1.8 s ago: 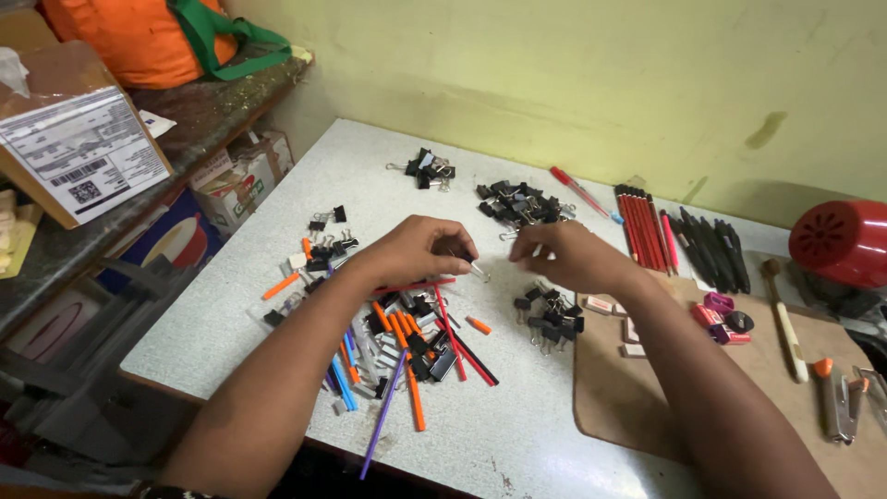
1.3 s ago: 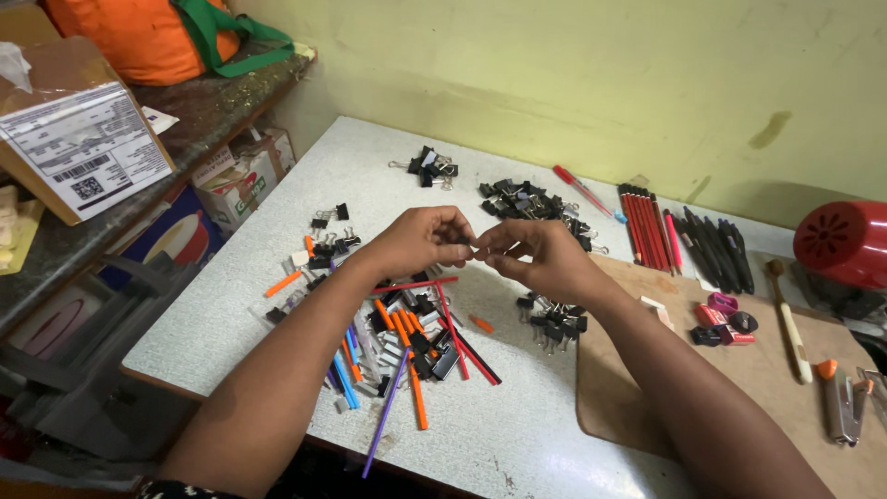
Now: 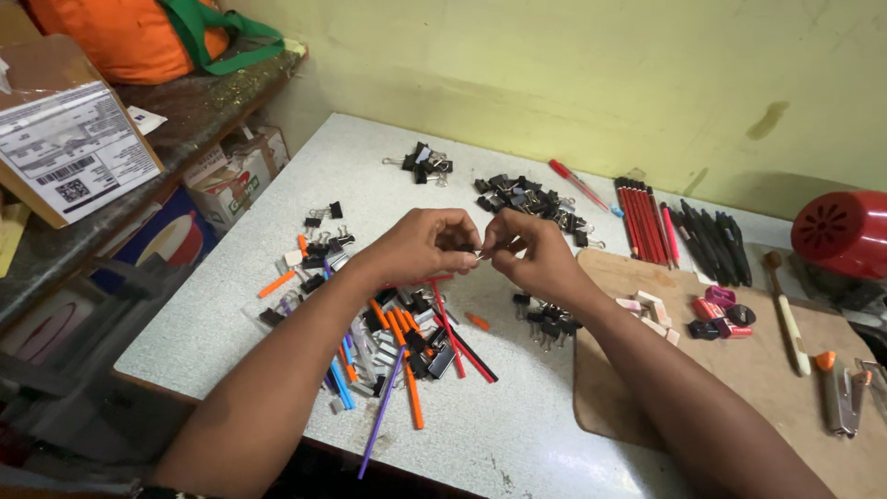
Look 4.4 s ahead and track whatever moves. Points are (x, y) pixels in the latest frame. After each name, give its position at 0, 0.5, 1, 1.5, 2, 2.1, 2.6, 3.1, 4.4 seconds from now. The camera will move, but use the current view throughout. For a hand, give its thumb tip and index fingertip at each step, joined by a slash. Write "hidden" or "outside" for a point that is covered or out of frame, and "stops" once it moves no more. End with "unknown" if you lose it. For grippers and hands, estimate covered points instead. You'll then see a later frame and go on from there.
left hand: (471, 264)/(474, 252) (469, 251)/(473, 244) (467, 249)/(472, 242) (467, 251)/(469, 244) (465, 256)/(470, 248) (464, 257)/(469, 247) (464, 260)/(472, 254) (461, 266)/(463, 259) (452, 256)/(459, 235)
right hand: (497, 254)/(492, 249) (493, 253)/(494, 240) (492, 253)/(491, 241) (491, 257)/(487, 243) (493, 260)/(485, 247) (493, 260)/(485, 247) (484, 267)/(487, 253) (477, 262)/(480, 252) (479, 263)/(470, 242)

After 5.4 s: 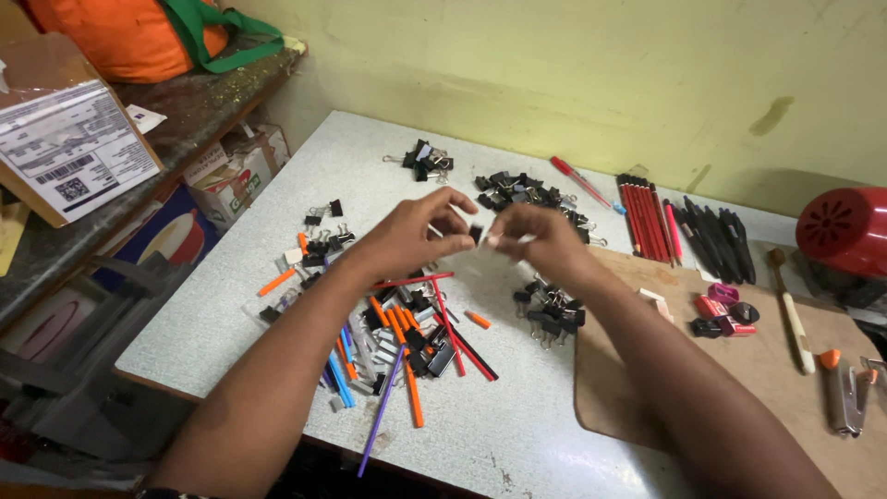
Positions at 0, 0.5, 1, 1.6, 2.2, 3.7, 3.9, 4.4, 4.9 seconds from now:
small black binder clip: (478, 234) (550, 200) (520, 218) hidden hidden hidden hidden hidden hidden
small black binder clip: (335, 208) (335, 208) (341, 212) (347, 217) (429, 221) (459, 243) (456, 245) (455, 248) (457, 254)
left hand: (469, 244)/(470, 216) (450, 220)/(449, 205) (364, 201)/(369, 185) (336, 228)/(340, 209) (414, 227)/(422, 211) (462, 231)/(462, 225) (459, 231)/(460, 228) (461, 235)/(464, 232) (462, 244)/(461, 243)
right hand: (497, 242)/(495, 239) (561, 203)/(565, 197) (535, 218)/(528, 207) (502, 241)/(498, 233) (451, 262)/(449, 224) (481, 230)/(477, 217) (482, 233)/(476, 221) (483, 236)/(477, 225) (488, 248)/(487, 232)

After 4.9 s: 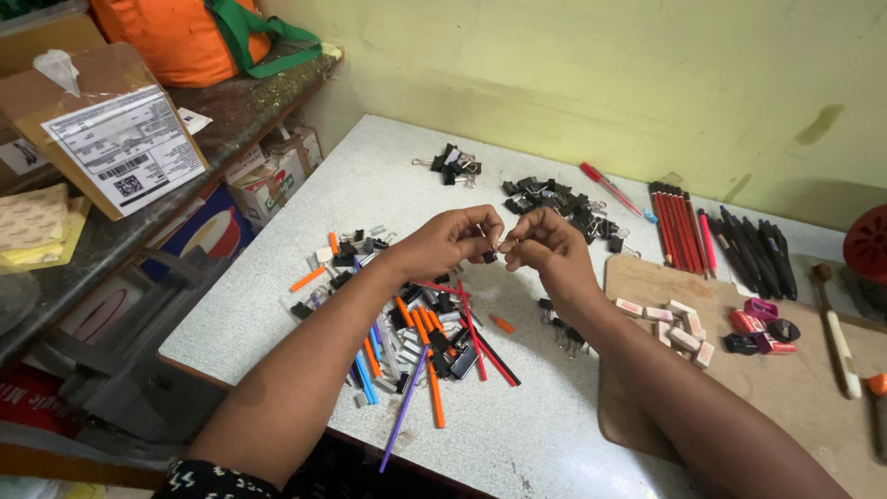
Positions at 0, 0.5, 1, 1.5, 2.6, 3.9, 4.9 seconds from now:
small black binder clip: (489, 255) (486, 250) (483, 246) (484, 252) (485, 232) (617, 238) hidden
left hand: (494, 245)/(493, 245) (466, 245)/(483, 242) (481, 237)/(489, 230) (492, 249)/(503, 219) (494, 247)/(503, 209) (470, 220)/(477, 211) (412, 232)/(404, 225)
right hand: (519, 251)/(519, 235) (519, 247)/(521, 233) (515, 246)/(520, 233) (510, 248)/(509, 225) (513, 237)/(514, 228) (632, 222)/(629, 214) (536, 234)/(537, 229)

